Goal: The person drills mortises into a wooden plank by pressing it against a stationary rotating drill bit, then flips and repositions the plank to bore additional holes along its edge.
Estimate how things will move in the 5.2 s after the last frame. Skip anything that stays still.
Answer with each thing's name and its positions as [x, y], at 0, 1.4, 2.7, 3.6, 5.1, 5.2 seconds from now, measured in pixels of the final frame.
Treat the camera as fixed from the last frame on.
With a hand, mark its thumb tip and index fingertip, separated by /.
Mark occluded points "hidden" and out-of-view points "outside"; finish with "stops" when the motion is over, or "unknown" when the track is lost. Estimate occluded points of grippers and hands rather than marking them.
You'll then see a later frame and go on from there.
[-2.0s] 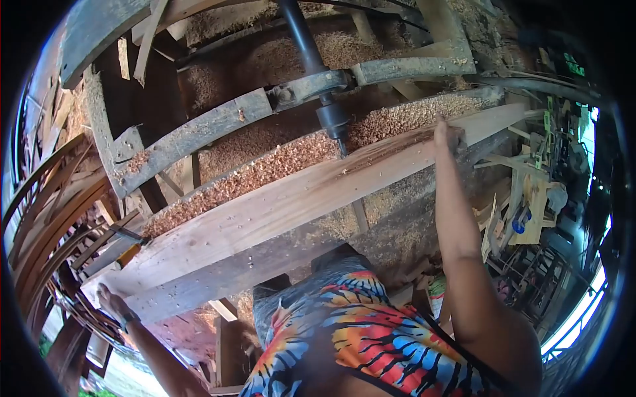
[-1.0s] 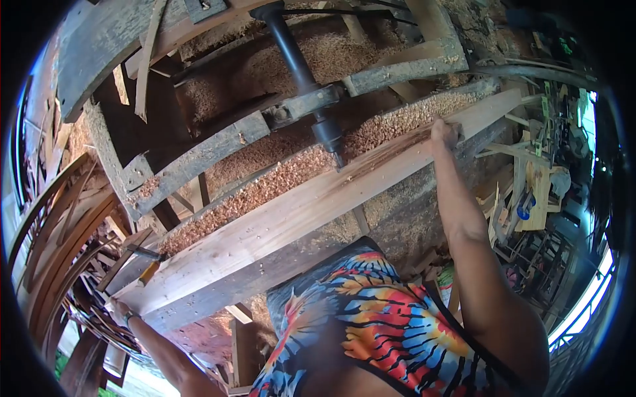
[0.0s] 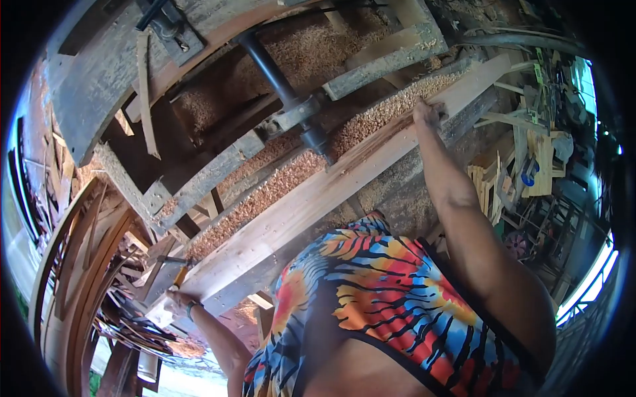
long pale wooden plank with dark streak: [323, 191] [330, 190] [325, 191] [324, 189] [364, 203] [365, 204]
left hand: [164, 287]/[166, 305] [164, 299]/[162, 306] [159, 301]/[165, 315] [167, 296]/[168, 304] [299, 271]/[271, 253] [299, 271]/[271, 254]
right hand: [416, 95]/[442, 105] [417, 97]/[440, 105] [417, 95]/[435, 104] [408, 98]/[429, 104] [386, 196]/[387, 176] [382, 198]/[384, 178]

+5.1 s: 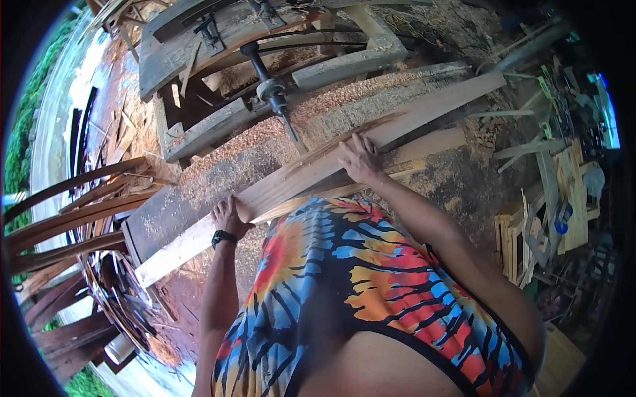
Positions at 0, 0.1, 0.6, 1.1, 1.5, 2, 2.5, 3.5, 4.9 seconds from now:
long pale wooden plank with dark streak: [318, 165] [319, 166] [303, 175] [307, 174] [319, 174] [320, 173] [329, 171] [337, 169] [353, 156]
left hand: [252, 227]/[230, 194] [252, 227]/[230, 194] [246, 228]/[230, 195] [189, 225]/[184, 230] [195, 255]/[192, 248] [186, 260]/[175, 244] [187, 259]/[176, 244] [202, 247]/[186, 231] [234, 228]/[218, 216]
right hand: [340, 161]/[341, 142] [337, 163]/[339, 144] [301, 188]/[302, 167] [320, 184]/[324, 188] [308, 171]/[311, 176] [305, 186]/[306, 186] [355, 157]/[358, 160] [419, 137]/[418, 140] [359, 155]/[360, 170]

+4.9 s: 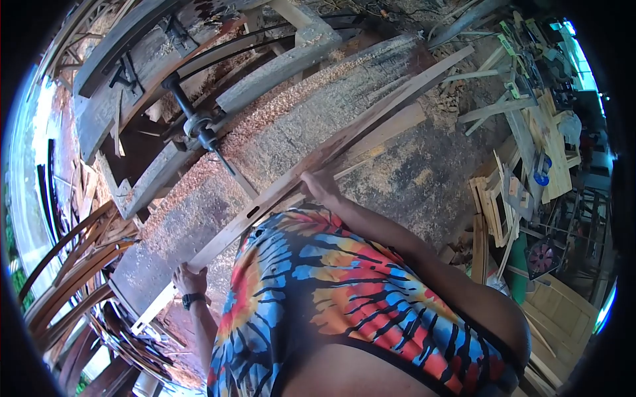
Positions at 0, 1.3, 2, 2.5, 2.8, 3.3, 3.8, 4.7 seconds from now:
long pale wooden plank with dark streak: [296, 175] [273, 195] [255, 214] [247, 218] [241, 220] [232, 215] [224, 216] [243, 196]
left hand: [203, 270]/[185, 263] [217, 259]/[206, 244] [201, 279]/[194, 256] [200, 271]/[196, 257] [197, 270]/[194, 258] [165, 298]/[162, 287] [156, 303]/[150, 285] [204, 272]/[181, 237]
right hand: [301, 176]/[306, 189] [335, 180]/[338, 184] [244, 239]/[241, 212] [236, 263]/[233, 236] [233, 263]/[230, 239] [277, 206]/[293, 178] [279, 200]/[279, 163] [306, 150]/[313, 131]

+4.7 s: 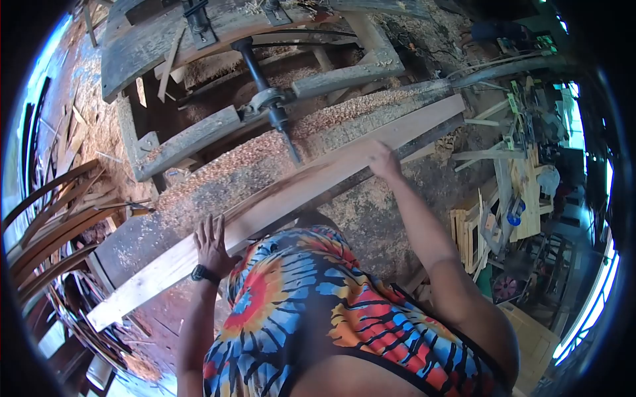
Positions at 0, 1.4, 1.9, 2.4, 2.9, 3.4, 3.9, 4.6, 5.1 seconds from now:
long pale wooden plank with dark streak: [303, 185] [302, 177] [299, 177] [297, 178] [298, 175] [299, 172] [297, 170] [295, 164] [289, 160]
left hand: [237, 259]/[219, 215] [243, 225]/[227, 193] [240, 224]/[226, 192] [239, 222]/[226, 191] [238, 221]/[226, 189] [236, 219]/[224, 185] [238, 217]/[224, 183] [237, 212]/[222, 176] [234, 207]/[219, 169]
right hand: [365, 157]/[372, 142] [385, 137]/[390, 121] [384, 135]/[388, 119] [384, 134]/[388, 119] [385, 133]/[388, 119] [385, 132]/[388, 117] [384, 127]/[386, 113] [382, 119]/[384, 107] [381, 113]/[381, 101]

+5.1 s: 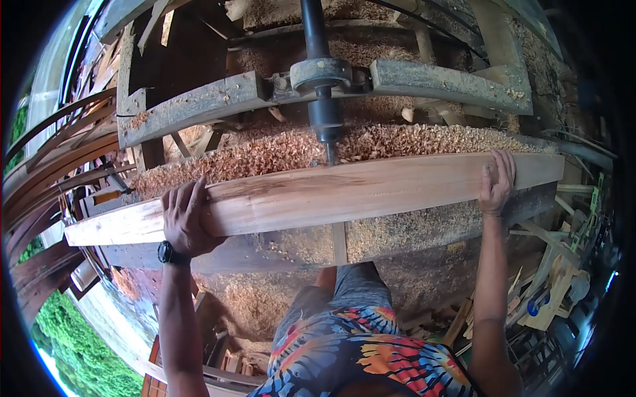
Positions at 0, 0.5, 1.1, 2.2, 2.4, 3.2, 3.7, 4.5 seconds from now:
long pale wooden plank with dark streak: [320, 196] [326, 196] [327, 239] [329, 229] [327, 227] [321, 222] [322, 220] [313, 204]
left hand: [221, 226]/[204, 176] [227, 230]/[205, 179] [224, 253]/[208, 214] [210, 245]/[199, 203] [209, 243]/[197, 200] [203, 235]/[196, 198] [202, 232]/[194, 194] [201, 225]/[192, 179]
right hand: [487, 167]/[494, 150] [484, 168]/[494, 152] [470, 223]/[486, 206] [469, 214]/[483, 195] [470, 211]/[483, 192] [468, 209]/[482, 191] [469, 206]/[483, 187] [473, 187]/[485, 169]

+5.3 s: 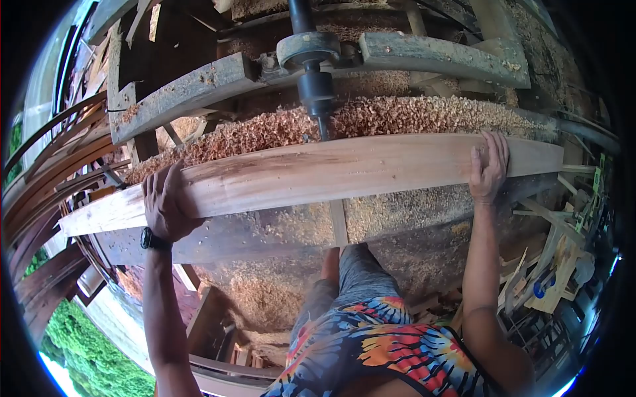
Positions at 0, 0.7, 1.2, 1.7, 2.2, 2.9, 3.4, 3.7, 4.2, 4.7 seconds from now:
long pale wooden plank with dark streak: [313, 173] [322, 214] [320, 212] [319, 204] [321, 202] [322, 194] [319, 186] [317, 180] [310, 173] [323, 214]
left hand: [199, 209]/[180, 161] [208, 235]/[193, 189] [208, 238]/[194, 189] [208, 230]/[194, 182] [209, 229]/[193, 181] [211, 229]/[191, 178] [211, 222]/[188, 172] [209, 217]/[186, 168] [210, 211]/[185, 163] [217, 238]/[195, 192]
right hand: [474, 148]/[485, 133] [470, 200]/[485, 183] [472, 198]/[486, 179] [476, 188]/[489, 170] [476, 186]/[488, 167] [478, 174]/[490, 154] [479, 162]/[491, 145] [479, 154]/[490, 136] [477, 141]/[489, 125] [474, 189]/[489, 173]

